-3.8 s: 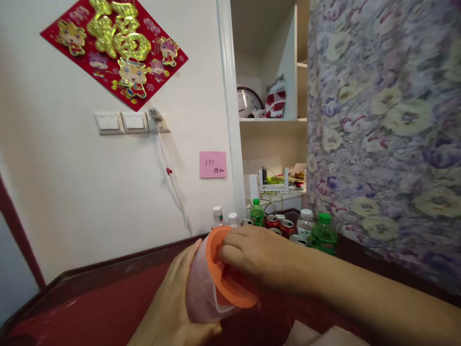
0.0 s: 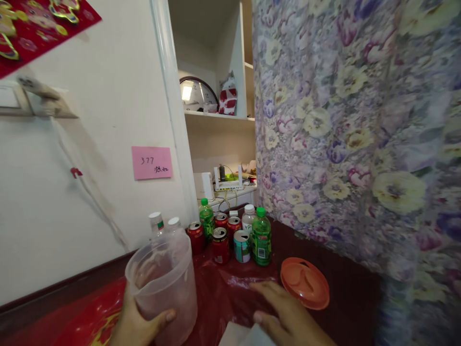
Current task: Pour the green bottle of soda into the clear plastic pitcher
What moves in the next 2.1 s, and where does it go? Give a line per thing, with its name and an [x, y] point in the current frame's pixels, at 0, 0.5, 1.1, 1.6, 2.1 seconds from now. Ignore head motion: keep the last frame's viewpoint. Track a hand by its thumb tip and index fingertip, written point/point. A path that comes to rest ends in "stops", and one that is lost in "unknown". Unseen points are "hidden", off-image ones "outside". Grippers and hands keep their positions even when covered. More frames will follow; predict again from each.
clear plastic pitcher: [164, 290] [162, 303] [173, 303] [164, 306] [173, 296]
left hand: [174, 302]/[149, 260] [161, 336]/[128, 272] outside/[47, 337] [49, 338]/[60, 315] [64, 343]/[83, 315]
right hand: [256, 319]/[248, 289] outside/[206, 279] [174, 330]/[198, 264] [154, 329]/[189, 260] outside/[189, 266]

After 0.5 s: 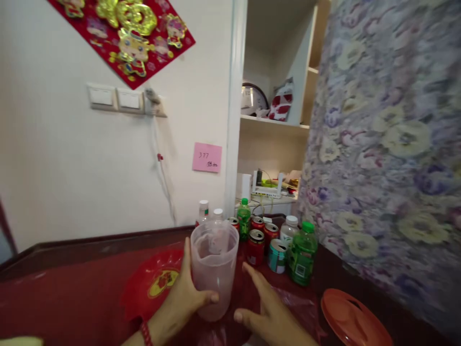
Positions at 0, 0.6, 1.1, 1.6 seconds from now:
clear plastic pitcher: [214, 271] [217, 275] [212, 274] [223, 268]
left hand: [217, 295]/[188, 237] [137, 270]/[135, 262] [143, 262]/[145, 250] [156, 269]/[162, 256]
right hand: [235, 317]/[244, 267] [222, 296]/[237, 252] [208, 288]/[231, 245] [213, 308]/[236, 250]

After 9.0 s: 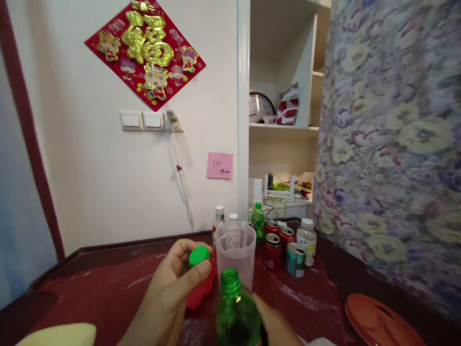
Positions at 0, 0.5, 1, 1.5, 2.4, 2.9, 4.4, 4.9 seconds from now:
green soda bottle: hidden hidden [273, 233] [274, 227] [274, 224] [275, 223] [269, 210] [269, 210]
green bottle cap: [199, 256] [130, 239] [120, 238] [122, 238] [122, 238] [122, 238] [121, 237] [126, 238]
left hand: [213, 256]/[203, 251] [138, 236]/[137, 237] [128, 236]/[129, 235] [130, 236]/[131, 235] [130, 235]/[131, 235] [130, 235]/[132, 235] [128, 234]/[129, 234] [135, 236]/[132, 236]

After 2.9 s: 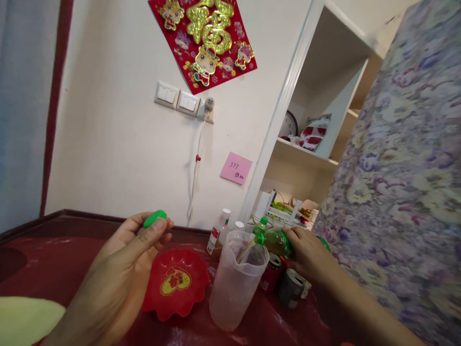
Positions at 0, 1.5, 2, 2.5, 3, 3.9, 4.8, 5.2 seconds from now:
green soda bottle: [290, 244] [289, 230] [289, 230] [287, 226] [284, 224] stops
right hand: [291, 254]/[281, 231] [288, 238]/[274, 222] [290, 236]/[273, 222] [286, 235]/[270, 221] [283, 236]/[266, 220] [279, 233]/[262, 221] [278, 229]/[266, 218] [280, 230]/[267, 217]

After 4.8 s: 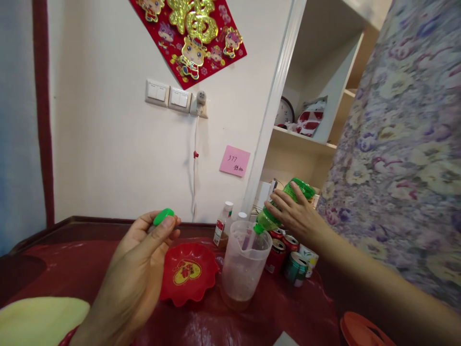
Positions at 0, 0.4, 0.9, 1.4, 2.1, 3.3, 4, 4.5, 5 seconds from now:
green soda bottle: [284, 206] [285, 207] [287, 209] [288, 209] [290, 211] [240, 265] [217, 275] [219, 281] [222, 281]
green bottle cap: [164, 217] [164, 217] [169, 218] [170, 218] [176, 217] [193, 223] [203, 233] [213, 239] [216, 243]
left hand: [174, 216]/[168, 215] [176, 216]/[169, 215] [181, 216]/[174, 216] [180, 217]/[173, 217] [180, 218]/[177, 216] [195, 226]/[194, 218] [208, 237]/[203, 226] [219, 245]/[213, 233] [223, 247]/[218, 236]
right hand: [279, 216]/[267, 206] [281, 216]/[268, 205] [283, 216]/[270, 206] [286, 217]/[270, 206] [292, 219]/[273, 205] [236, 303]/[222, 249] [204, 315]/[203, 258] [208, 314]/[210, 258] [214, 310]/[216, 257]

